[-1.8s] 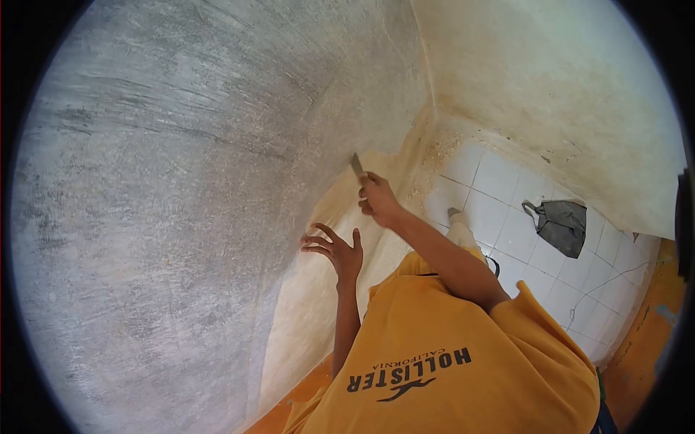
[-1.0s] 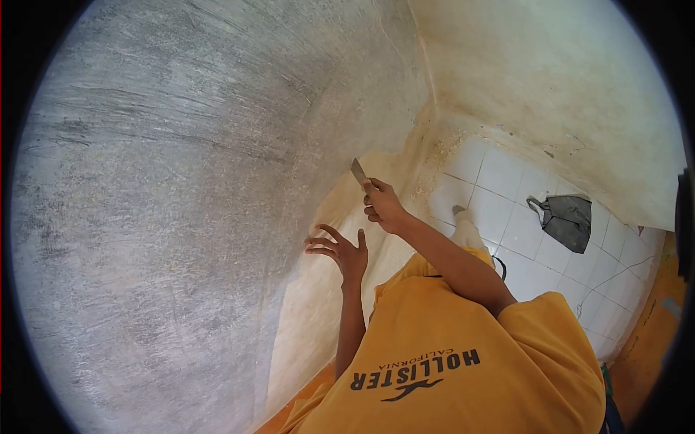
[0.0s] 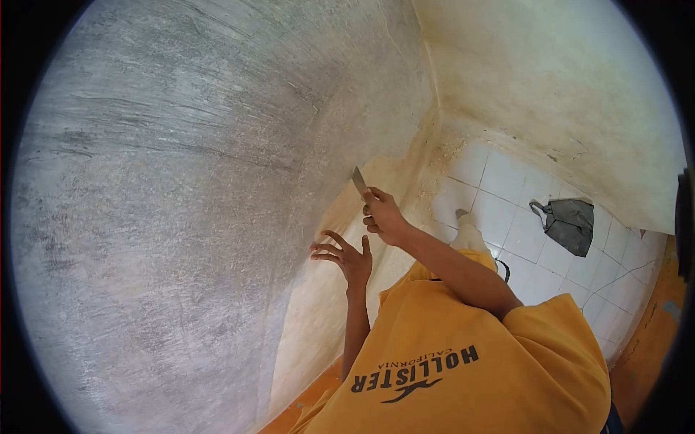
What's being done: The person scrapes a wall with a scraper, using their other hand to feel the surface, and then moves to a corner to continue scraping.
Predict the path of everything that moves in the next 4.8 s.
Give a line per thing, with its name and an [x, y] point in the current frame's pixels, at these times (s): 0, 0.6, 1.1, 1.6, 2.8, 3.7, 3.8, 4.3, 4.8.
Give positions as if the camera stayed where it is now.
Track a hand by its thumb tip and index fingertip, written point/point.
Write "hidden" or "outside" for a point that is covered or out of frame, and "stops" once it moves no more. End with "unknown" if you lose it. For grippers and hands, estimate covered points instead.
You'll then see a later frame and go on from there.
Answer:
metal paint scraper: [362, 186] [365, 182] [363, 184] [369, 177] [369, 174] [372, 174] [381, 166] [375, 170] [385, 162]
left hand: [366, 236]/[323, 231] [369, 234]/[325, 230] [369, 235]/[326, 230] [370, 235]/[326, 230] [371, 232]/[325, 229] [368, 231]/[324, 228] [368, 231]/[324, 229] [370, 222]/[327, 222] [367, 218]/[328, 216]
right hand: [367, 188]/[363, 188] [369, 184]/[366, 190] [368, 187]/[364, 191] [371, 180]/[368, 186] [375, 176]/[371, 180] [375, 176]/[371, 181] [380, 171]/[375, 174] [379, 171]/[374, 177] [385, 166]/[381, 171]

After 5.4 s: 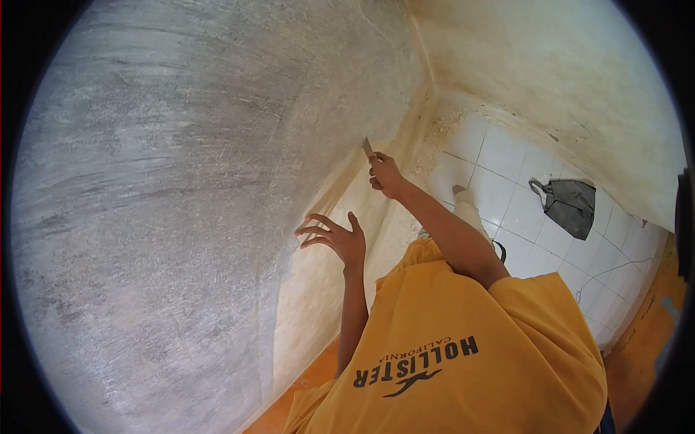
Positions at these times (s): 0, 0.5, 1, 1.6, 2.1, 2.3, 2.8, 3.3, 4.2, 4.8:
metal paint scraper: [369, 152] [366, 151] [364, 154] [362, 156] [350, 165] [340, 175] [322, 204] [320, 211] [317, 216] [329, 206]
left hand: [352, 212]/[308, 213] [349, 214]/[308, 215] [352, 212]/[308, 214] [351, 213]/[307, 215] [346, 211]/[305, 213] [339, 220]/[297, 228] [312, 263]/[275, 277] [315, 269]/[280, 276] unknown
right hand: [367, 157]/[364, 160] [367, 154]/[364, 157] [367, 155]/[364, 156] [367, 155]/[363, 156] [352, 174]/[350, 175] [345, 185]/[341, 186] [327, 217]/[324, 208] [324, 216]/[324, 220] [325, 216]/[324, 218] [331, 213]/[331, 215]

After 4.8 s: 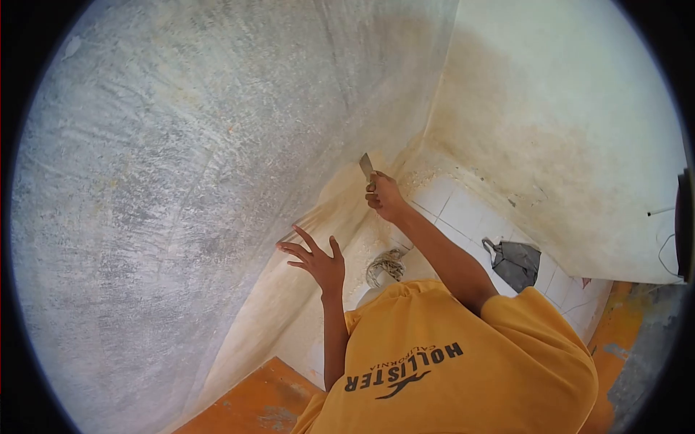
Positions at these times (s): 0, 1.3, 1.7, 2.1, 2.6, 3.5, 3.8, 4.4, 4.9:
metal paint scraper: [368, 170] [369, 167] [343, 186] [348, 187] [342, 189] [401, 224] [427, 208] [392, 214] [351, 193]
right hand: [368, 176]/[366, 179] [368, 172]/[363, 172] [349, 191]/[345, 195] [345, 195]/[342, 196] [343, 196]/[342, 201] [409, 231]/[401, 222] [444, 222]/[441, 196] [465, 195]/[453, 182] [416, 153]/[402, 142]

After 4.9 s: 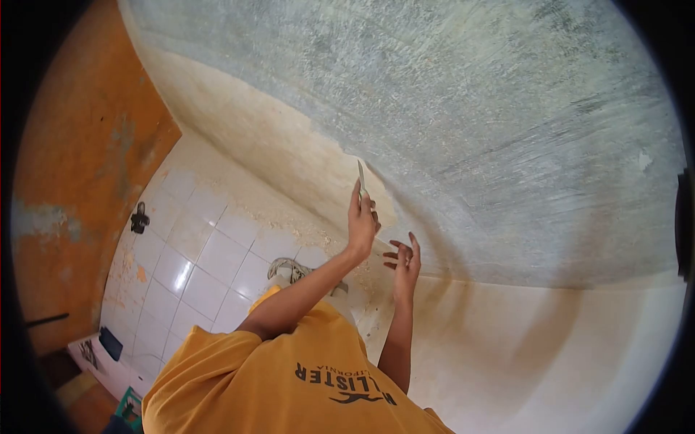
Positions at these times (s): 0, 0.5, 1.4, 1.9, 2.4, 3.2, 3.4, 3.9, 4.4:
metal paint scraper: [362, 183] [359, 173] [375, 177] [356, 168] [370, 172] [346, 155] [352, 165] [355, 165] [329, 149]
left hand: [366, 192]/[359, 181] [376, 182]/[366, 171] [386, 190]/[373, 177] [368, 178]/[358, 168] [370, 179]/[362, 170] [358, 167]/[346, 155] [357, 172]/[347, 161] [360, 175]/[352, 165] [340, 158]/[332, 150]
right hand: [402, 246]/[411, 234] [433, 231]/[432, 218] [441, 223]/[435, 212] [437, 223]/[431, 213] [430, 216]/[424, 206] [419, 223]/[415, 213] [423, 221]/[419, 211] [415, 210]/[410, 200] [411, 214]/[407, 204]

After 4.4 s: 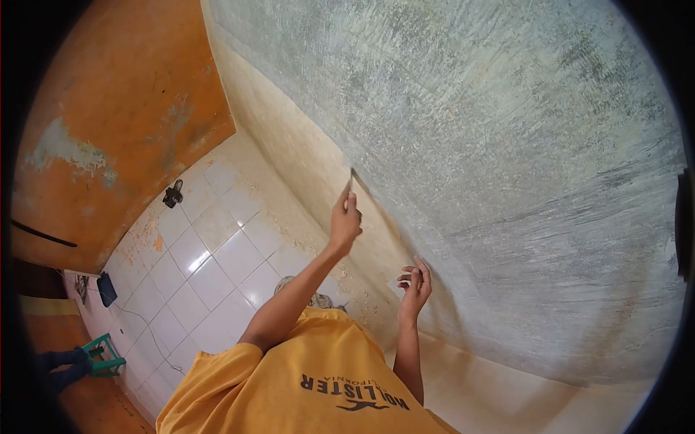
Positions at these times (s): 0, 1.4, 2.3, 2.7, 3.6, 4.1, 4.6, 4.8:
metal paint scraper: [351, 186] [358, 195] [359, 192] [353, 189] [363, 198] [355, 189] [352, 186] [348, 185]

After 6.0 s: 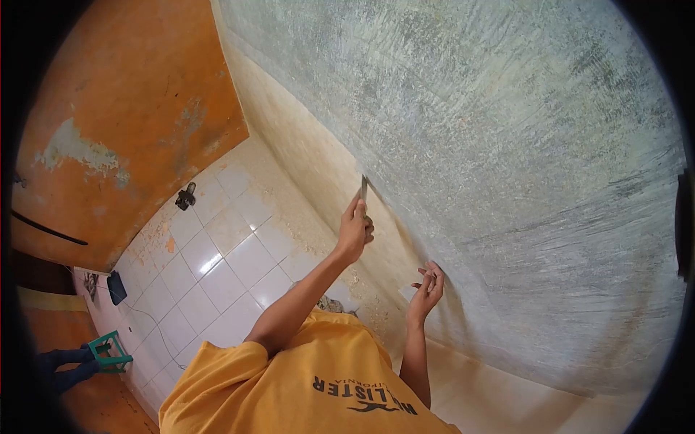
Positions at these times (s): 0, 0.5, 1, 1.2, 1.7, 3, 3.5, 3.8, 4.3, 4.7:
metal paint scraper: [364, 193] [360, 191] [354, 185] [361, 188] [367, 250] [415, 283] [415, 290] [416, 293] stops
left hand: [362, 199]/[362, 191] [362, 201]/[361, 191] [356, 193]/[356, 184] [360, 197]/[362, 187] [367, 245]/[370, 241] [373, 254]/[375, 250] [377, 233]/[389, 228] [392, 246]/[410, 239] [398, 249]/[420, 225] [396, 257]/[424, 240]
right hand: [430, 274]/[429, 264] [426, 272]/[427, 263] [415, 266]/[417, 257] [411, 266]/[413, 258] [386, 284]/[386, 277] [417, 287]/[410, 287] [411, 292]/[407, 292] stops

